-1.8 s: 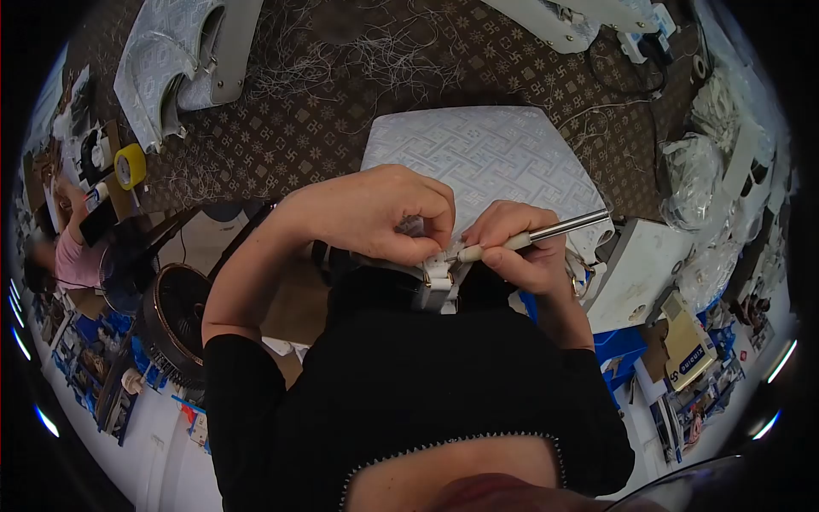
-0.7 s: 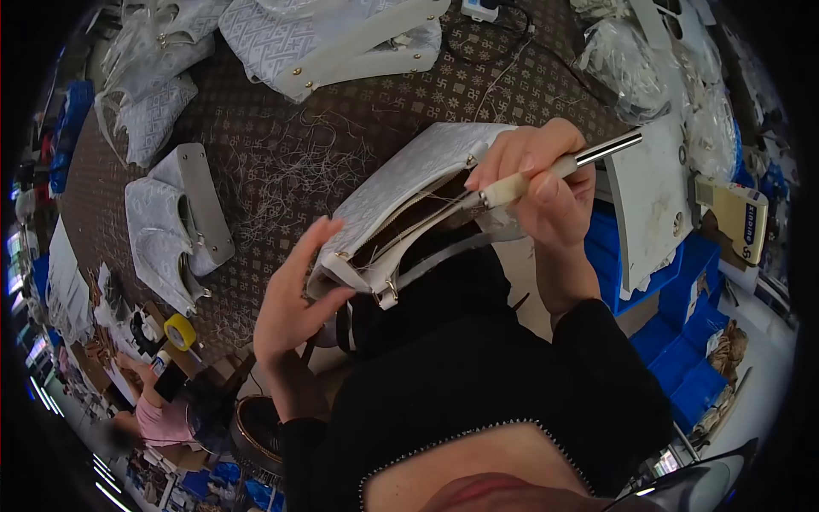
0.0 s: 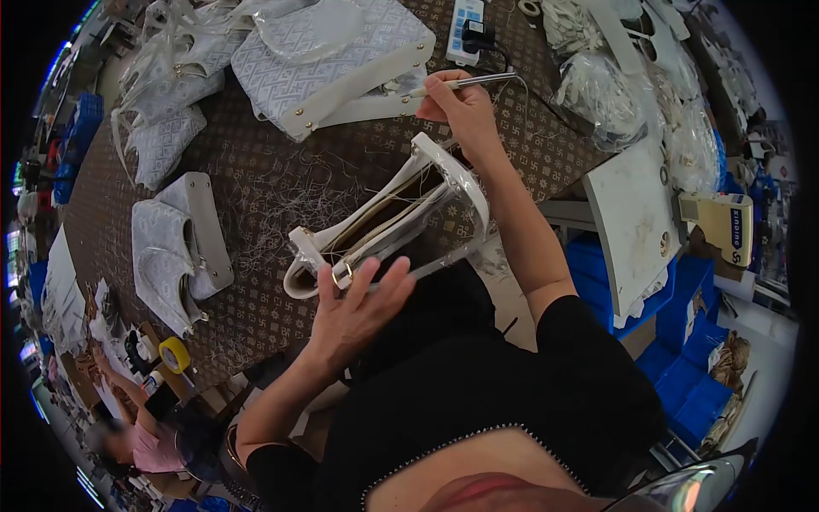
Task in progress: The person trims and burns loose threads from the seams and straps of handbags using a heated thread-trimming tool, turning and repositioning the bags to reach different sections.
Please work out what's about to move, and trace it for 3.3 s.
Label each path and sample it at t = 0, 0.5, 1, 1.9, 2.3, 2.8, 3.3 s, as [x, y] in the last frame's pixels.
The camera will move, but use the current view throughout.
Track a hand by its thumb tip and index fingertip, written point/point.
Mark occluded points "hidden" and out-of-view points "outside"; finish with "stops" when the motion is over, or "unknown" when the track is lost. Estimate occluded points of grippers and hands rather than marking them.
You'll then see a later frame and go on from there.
white patterned handbag with handles: [388, 220] [372, 233] [372, 223] [348, 257] [342, 251] stops
pen-shaped heated thread trimmer: [463, 82] [465, 85] [467, 91] [459, 188] [475, 243] [473, 251] [472, 253]
left hand: [378, 291]/[399, 268] [260, 292]/[270, 263] [424, 285]/[414, 244] [407, 269]/[410, 274] [406, 276]/[406, 269] stops
right hand: [431, 80]/[426, 81] [426, 85]/[425, 87] [441, 85]/[436, 87] [439, 190]/[430, 185] [453, 264]/[453, 257] [448, 279]/[448, 265] [442, 282]/[443, 269]

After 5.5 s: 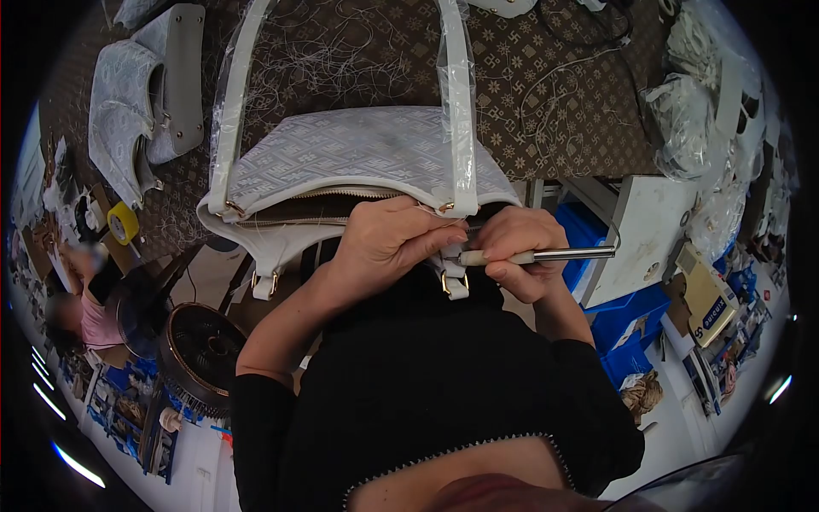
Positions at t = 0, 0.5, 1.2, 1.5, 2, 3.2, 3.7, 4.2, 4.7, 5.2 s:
white patterned handbag with handles: [362, 179] [353, 181] [401, 166] [438, 172] [440, 167] [435, 164] [431, 164] [431, 165] [424, 163] [420, 162]
pen-shaped heated thread trimmer: [535, 256] [556, 238] [634, 321] [529, 221] [523, 225] [510, 235] [508, 235] [505, 236] [489, 220] [480, 217]
left hand: [454, 240]/[458, 225] [445, 242]/[445, 209] [299, 235]/[301, 216] [375, 266]/[366, 234] [400, 242]/[400, 231] [401, 236]/[401, 228] [400, 237]/[400, 228] [399, 235]/[400, 228] stops
right hand: [480, 269]/[486, 257] [517, 251]/[520, 235] [611, 343]/[620, 308] [503, 235]/[499, 215] [485, 244]/[484, 229] [460, 263]/[465, 244] [455, 261]/[459, 245] [455, 261]/[458, 246] [441, 254]/[441, 239] [435, 254]/[435, 237]

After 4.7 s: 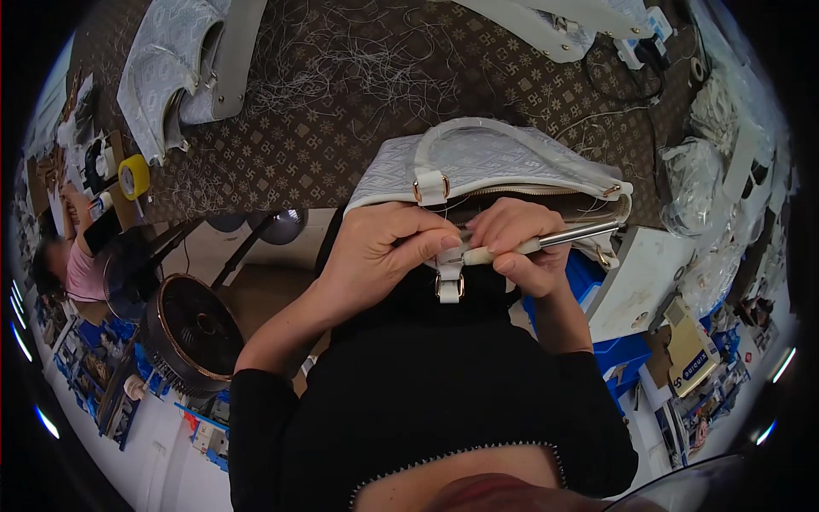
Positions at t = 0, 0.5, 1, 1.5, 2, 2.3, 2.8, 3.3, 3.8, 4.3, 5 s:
white patterned handbag with handles: [489, 182] [486, 180] [483, 182] [493, 184] [503, 198] [515, 207] [466, 125] [377, 160] [418, 190] [432, 191] [426, 184]
pen-shaped heated thread trimmer: [537, 242] [531, 238] [526, 240] [547, 233] [557, 226] [584, 258] [672, 351] [618, 290] [583, 200] [594, 195] [604, 260]
right hand: [491, 265]/[492, 252] [486, 265]/[487, 249] [481, 266]/[483, 251] [510, 255]/[506, 242] [525, 238]/[520, 226] [561, 281]/[549, 264] [658, 367]/[660, 339] [612, 294]/[598, 238] [575, 180]/[561, 148] [599, 187]/[570, 147] [630, 266]/[579, 249]

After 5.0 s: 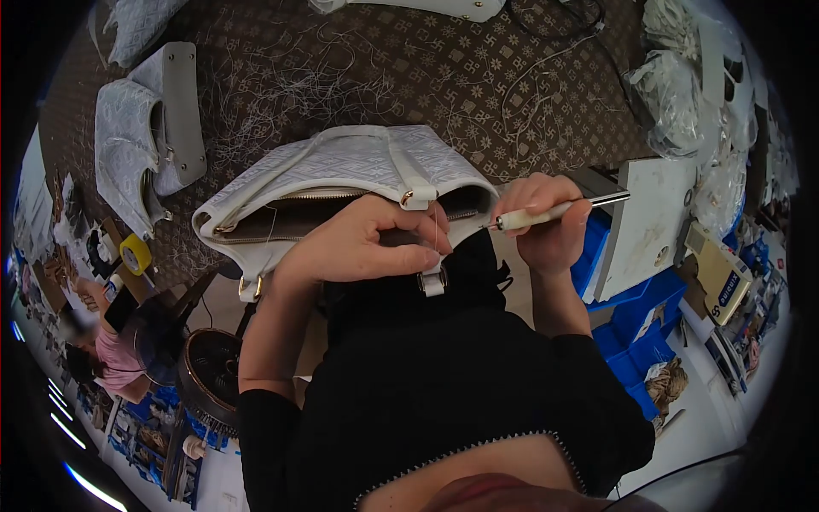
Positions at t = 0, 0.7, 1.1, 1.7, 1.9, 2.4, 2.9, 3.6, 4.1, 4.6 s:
white patterned handbag with handles: [348, 192] [343, 195] [340, 196] [338, 197] [337, 198] [335, 198] stops
pen-shaped heated thread trimmer: [561, 210] [531, 240] [526, 243] [523, 243] [523, 243] [528, 238] [528, 238] [527, 239] [529, 234] [529, 232]
left hand: [430, 258]/[443, 253] [435, 246]/[420, 253] [438, 246]/[431, 248] [437, 245]/[430, 246] [437, 245]/[430, 247] [397, 247]/[412, 232] [396, 269]/[404, 251] [399, 262]/[405, 243] [402, 259]/[409, 248] [399, 251]/[413, 234]
right hand: [595, 208]/[528, 206] [497, 260]/[486, 243] [484, 265]/[480, 248] [478, 265]/[477, 247] [479, 264]/[476, 248] [494, 258]/[488, 245] [494, 258]/[488, 245] [492, 260]/[486, 246] [502, 256]/[490, 242] [503, 252]/[490, 237]

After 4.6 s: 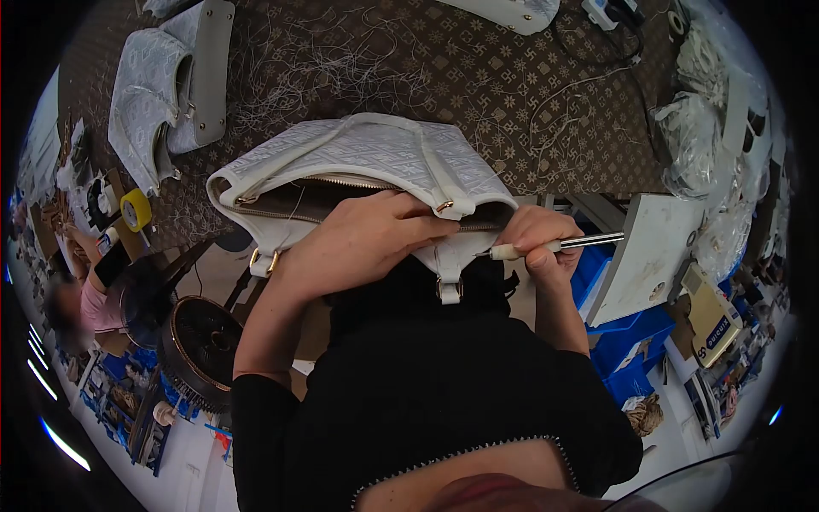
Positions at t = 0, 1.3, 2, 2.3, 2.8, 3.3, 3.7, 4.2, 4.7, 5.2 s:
pen-shaped heated thread trimmer: [554, 244] [531, 248] [526, 251] [524, 252] [555, 238] [556, 238] [549, 247] [536, 260] stops
left hand: [422, 244]/[438, 230] [422, 244]/[427, 231] [423, 239]/[427, 230] [424, 240]/[427, 230] [429, 243]/[449, 225] [439, 261]/[446, 249] [439, 254]/[442, 246] stops
right hand: [527, 260]/[515, 244] [489, 266]/[484, 255] unknown

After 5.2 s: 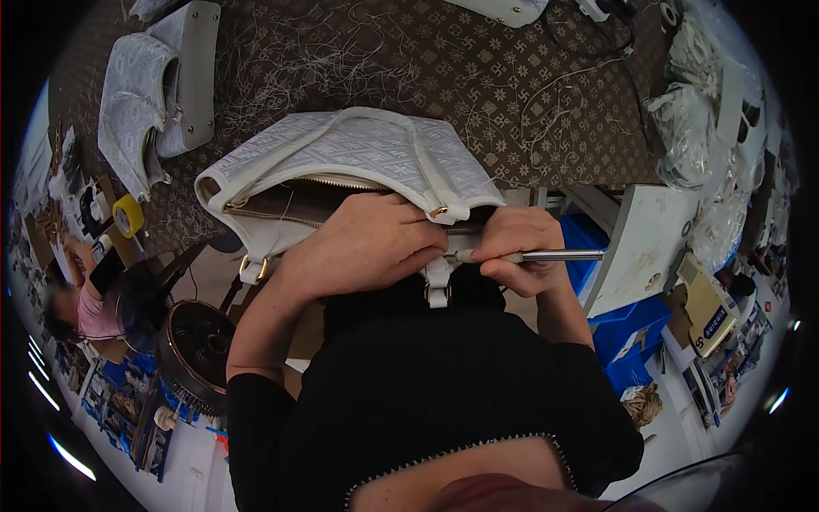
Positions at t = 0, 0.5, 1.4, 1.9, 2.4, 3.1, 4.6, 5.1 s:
white patterned handbag with handles: [349, 178] [350, 174] [352, 174] [352, 178] [348, 179] [350, 175] [433, 179] [422, 178]
pen-shaped heated thread trimmer: [526, 256] [544, 245] [550, 237] [534, 261] [530, 265] [539, 254] [529, 271] [492, 259]
left hand: [432, 253]/[433, 244] [423, 235]/[429, 216] [432, 265]/[439, 261] [436, 264]/[435, 262] [434, 267]/[435, 262] [428, 238]/[433, 227] [394, 255]/[395, 254] [386, 249]/[387, 249]
right hand: [475, 272]/[479, 256] [505, 265]/[499, 250] [523, 257]/[510, 245] [492, 284]/[490, 268] [488, 288]/[485, 270] [494, 273]/[494, 260] [477, 291]/[473, 270] [444, 279]/[441, 262]

